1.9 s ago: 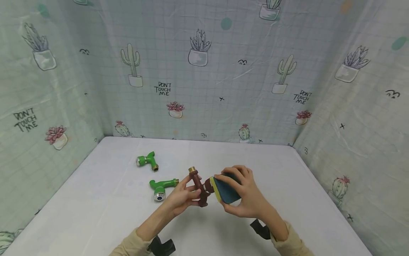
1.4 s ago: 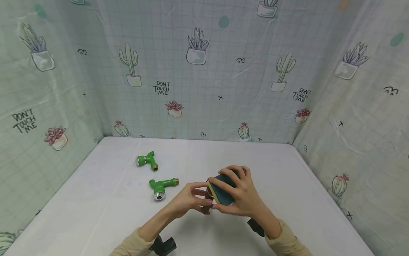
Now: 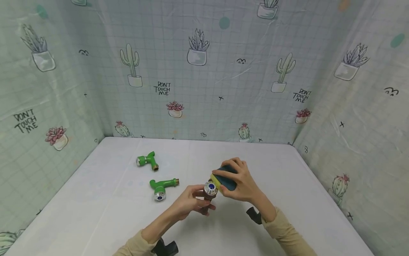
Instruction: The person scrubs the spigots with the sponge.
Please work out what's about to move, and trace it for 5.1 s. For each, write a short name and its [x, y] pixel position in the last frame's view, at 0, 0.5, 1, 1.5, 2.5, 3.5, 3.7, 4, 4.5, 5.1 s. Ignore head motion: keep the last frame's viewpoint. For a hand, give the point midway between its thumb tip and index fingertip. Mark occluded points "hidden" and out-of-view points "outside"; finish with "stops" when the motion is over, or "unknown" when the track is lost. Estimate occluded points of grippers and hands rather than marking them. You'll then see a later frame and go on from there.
brown spigot: [209, 196] [199, 179] [208, 172] [209, 167] [205, 172] stops
long green spigot: [162, 186] [162, 186] [162, 186] [162, 186] [162, 186] [162, 186] [162, 186] [162, 186] [167, 185] [187, 187]
blue and yellow sponge: [224, 179] [246, 178] [251, 178] [251, 178] [247, 180] [233, 190] [233, 191] [232, 192] [232, 193] [222, 189]
left hand: [211, 196] [198, 179] [203, 171] [204, 166] unknown
right hand: [215, 180] [238, 175] [244, 174] [243, 174] [241, 177] [224, 189] [222, 191] [222, 193] [222, 193] [212, 188]

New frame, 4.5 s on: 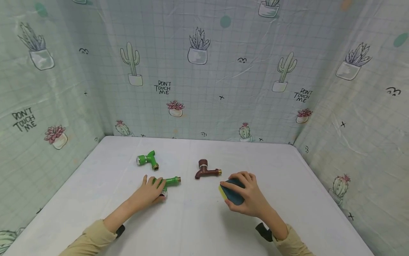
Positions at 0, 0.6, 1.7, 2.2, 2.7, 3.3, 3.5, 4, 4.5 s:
long green spigot: [166, 184] [186, 185] [199, 191] [199, 195] [202, 187] [197, 193] [198, 193] [199, 194] [202, 195]
blue and yellow sponge: [232, 192] [222, 188] [209, 200] [223, 184] [209, 202] [229, 182] [214, 196] [229, 184] [218, 186]
left hand: [164, 190] [182, 176] [198, 184] [198, 184] [200, 182] [194, 182] [196, 181] [195, 183] [200, 184]
right hand: [222, 192] [212, 187] [199, 199] [213, 183] [200, 202] [216, 183] [203, 198] [217, 184] [206, 192]

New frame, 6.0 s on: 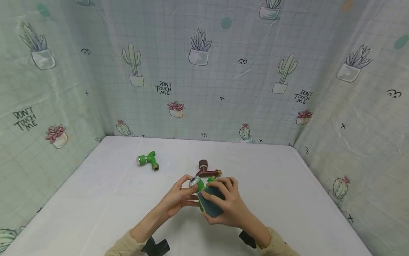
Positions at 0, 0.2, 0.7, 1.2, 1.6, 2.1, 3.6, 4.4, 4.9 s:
blue and yellow sponge: [212, 201] [207, 208] [220, 186] [225, 187] [213, 198] [234, 180] [215, 213] [223, 201] [216, 202]
right hand: [200, 207] [196, 214] [209, 188] [215, 189] [204, 200] [224, 181] [204, 219] [214, 202] [205, 204]

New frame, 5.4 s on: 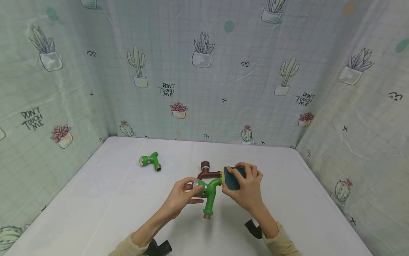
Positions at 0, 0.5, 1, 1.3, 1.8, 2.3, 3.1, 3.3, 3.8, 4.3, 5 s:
long green spigot: [210, 193] [209, 196] [207, 192] [205, 193] [205, 192] [203, 188] [207, 186] [204, 188] [204, 188] [198, 174] [196, 175]
blue and yellow sponge: [234, 178] [222, 181] [225, 184] [221, 195] [217, 197] [234, 183] [231, 183] [239, 177] [233, 180] [220, 193] [224, 192]
left hand: [202, 186] [205, 187] [199, 182] [199, 181] [198, 182] [194, 179] [197, 180] [194, 180] [194, 180] [187, 176] [193, 179]
right hand: [223, 176] [214, 181] [218, 184] [209, 199] [207, 200] [220, 186] [219, 182] [226, 178] [223, 180] [212, 191] [214, 191]

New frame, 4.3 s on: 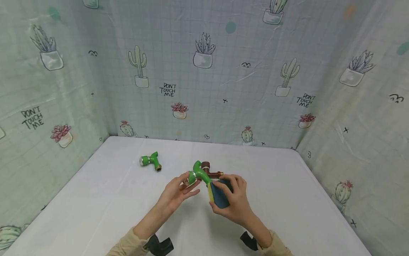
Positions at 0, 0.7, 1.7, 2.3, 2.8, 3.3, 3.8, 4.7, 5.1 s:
long green spigot: [199, 174] [196, 175] [193, 173] [200, 185] [203, 188] [200, 192] [199, 196] [197, 194] [197, 192]
blue and yellow sponge: [220, 193] [224, 192] [225, 191] [232, 185] [233, 186] [234, 185] [229, 189] [234, 183] [225, 187]
left hand: [187, 176] [193, 179] [190, 179] [197, 185] [202, 193] [198, 188] [199, 183] stops
right hand: [212, 191] [215, 191] [215, 190] [222, 184] [223, 186] [224, 185] [221, 188] [224, 182] [215, 186]

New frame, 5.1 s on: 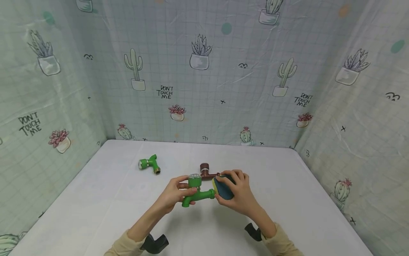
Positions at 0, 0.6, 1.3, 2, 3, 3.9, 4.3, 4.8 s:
long green spigot: [196, 194] [194, 188] [192, 190] [195, 184] [196, 185] [198, 189] [200, 187] [195, 186]
blue and yellow sponge: [224, 188] [229, 194] [222, 189] [215, 184] [216, 187] [221, 187] [219, 185] [218, 193]
left hand: [195, 184] [190, 180] [189, 184] [196, 179] [193, 178] [201, 189] [200, 192] [198, 189]
right hand: [214, 188] [217, 198] unknown

